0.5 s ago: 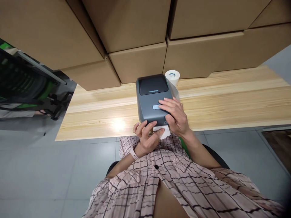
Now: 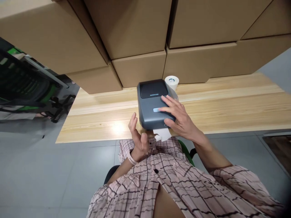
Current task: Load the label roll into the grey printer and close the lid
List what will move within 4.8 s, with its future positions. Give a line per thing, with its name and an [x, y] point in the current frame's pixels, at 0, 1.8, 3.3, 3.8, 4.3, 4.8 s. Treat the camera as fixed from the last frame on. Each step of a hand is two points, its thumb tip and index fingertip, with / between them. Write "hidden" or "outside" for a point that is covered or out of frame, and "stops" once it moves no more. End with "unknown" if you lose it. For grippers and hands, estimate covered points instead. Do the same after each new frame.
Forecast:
grey label printer: [155, 105] [153, 92] hidden [154, 86] stops
large white label roll: [172, 84] [172, 84] [183, 73] [153, 98] stops
small white paper roll: hidden [171, 100] hidden hidden [189, 96] [189, 96]
left hand: [143, 133]/[136, 118] [142, 106]/[141, 92] unknown
right hand: [163, 118]/[158, 109] [175, 103]/[165, 90] [178, 71]/[169, 76] [148, 108]/[147, 98] [149, 111]/[145, 101] [150, 130]/[148, 115]

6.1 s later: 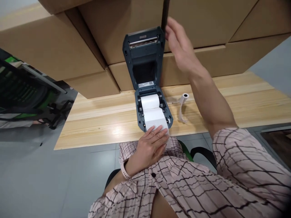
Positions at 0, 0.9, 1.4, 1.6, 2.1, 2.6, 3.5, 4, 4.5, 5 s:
grey label printer: [149, 91] [153, 106] [153, 106] [153, 105] [154, 107] [153, 106] [153, 107] [154, 104] [149, 91] [149, 90]
left hand: [165, 145]/[173, 137] [146, 131]/[139, 118] [147, 120]/[133, 107] [148, 120]/[134, 107] [158, 138]/[157, 147] [154, 137]/[153, 148] [148, 130]/[135, 115] [139, 124]/[133, 107] [141, 112]/[135, 104] [140, 108]/[134, 98]
right hand: [167, 37]/[164, 22] [168, 118]/[156, 113] [168, 117]/[171, 97] [167, 117]/[170, 98] [167, 119]/[166, 101] [163, 118]/[156, 110] [167, 121]/[165, 103] [177, 116]/[171, 95] [155, 44]/[162, 17] [149, 80]/[144, 72]

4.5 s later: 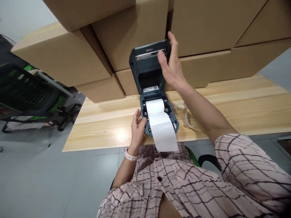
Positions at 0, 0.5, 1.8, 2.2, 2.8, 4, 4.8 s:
large white label roll: [155, 107] [155, 107] [174, 91] [171, 92] stops
small white paper roll: [191, 102] [191, 102] [191, 102] [191, 102] [188, 106] [156, 114] [157, 113]
left hand: [146, 117]/[139, 108] [145, 113]/[138, 102] [144, 113]/[145, 103] unknown
right hand: [160, 53]/[167, 28] [155, 86]/[149, 78] [172, 96]/[169, 78] [189, 95]/[186, 85] [188, 111]/[175, 107] [167, 146]/[155, 125] [168, 138]/[154, 125]

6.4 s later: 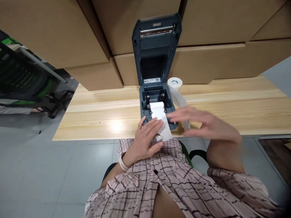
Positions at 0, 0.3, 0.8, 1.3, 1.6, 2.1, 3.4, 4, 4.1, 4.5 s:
grey label printer: [156, 85] [155, 86] [161, 98] [158, 105] [158, 105] [158, 105] [159, 91] [156, 86] stops
small white paper roll: [157, 107] [157, 107] hidden hidden hidden hidden [157, 107] [156, 104] [156, 105] [179, 104]
left hand: [164, 143]/[166, 123] [157, 134]/[166, 126] [156, 135]/[162, 132] [160, 138]/[156, 123] [160, 137]/[158, 122] [157, 136]/[163, 135] [139, 114]/[138, 105] [148, 103]/[141, 90] [147, 103]/[141, 90] [141, 105]/[141, 88]
right hand: [177, 135]/[166, 122] [187, 15]/[178, 12] [192, 102]/[167, 88] [173, 120]/[162, 111] [174, 120]/[162, 112] [174, 118]/[163, 111] [174, 61]/[177, 24] [154, 100]/[149, 102] [152, 102]/[148, 104] [182, 108]/[169, 98]

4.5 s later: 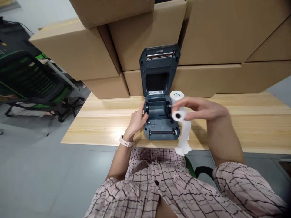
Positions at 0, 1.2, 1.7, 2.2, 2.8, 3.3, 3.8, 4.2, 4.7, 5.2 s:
large white label roll: [177, 97] [176, 97] [160, 106] [158, 110] stops
small white paper roll: [179, 116] [192, 108] stops
right hand: [182, 119]/[170, 109] [175, 102]/[173, 93] [161, 115]/[155, 103] [153, 119]/[151, 109] [156, 146]/[153, 129] [160, 134]/[154, 127] [155, 142]/[153, 128] [158, 143]/[155, 130] stops

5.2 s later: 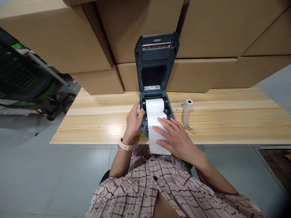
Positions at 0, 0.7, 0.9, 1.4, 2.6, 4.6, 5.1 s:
grey label printer: [155, 91] [155, 93] [159, 95] [157, 111] stops
left hand: [142, 109]/[141, 99] [153, 148]/[161, 145] [153, 150]/[161, 147] [147, 124]/[137, 108] [161, 148]/[159, 156] [140, 132]/[138, 119] [139, 133]/[138, 119]
right hand: [155, 142]/[152, 129] [191, 25]/[171, 25] [201, 49]/[173, 49] [173, 123]/[165, 120] [170, 123]/[168, 111] [179, 129]/[176, 116] unknown

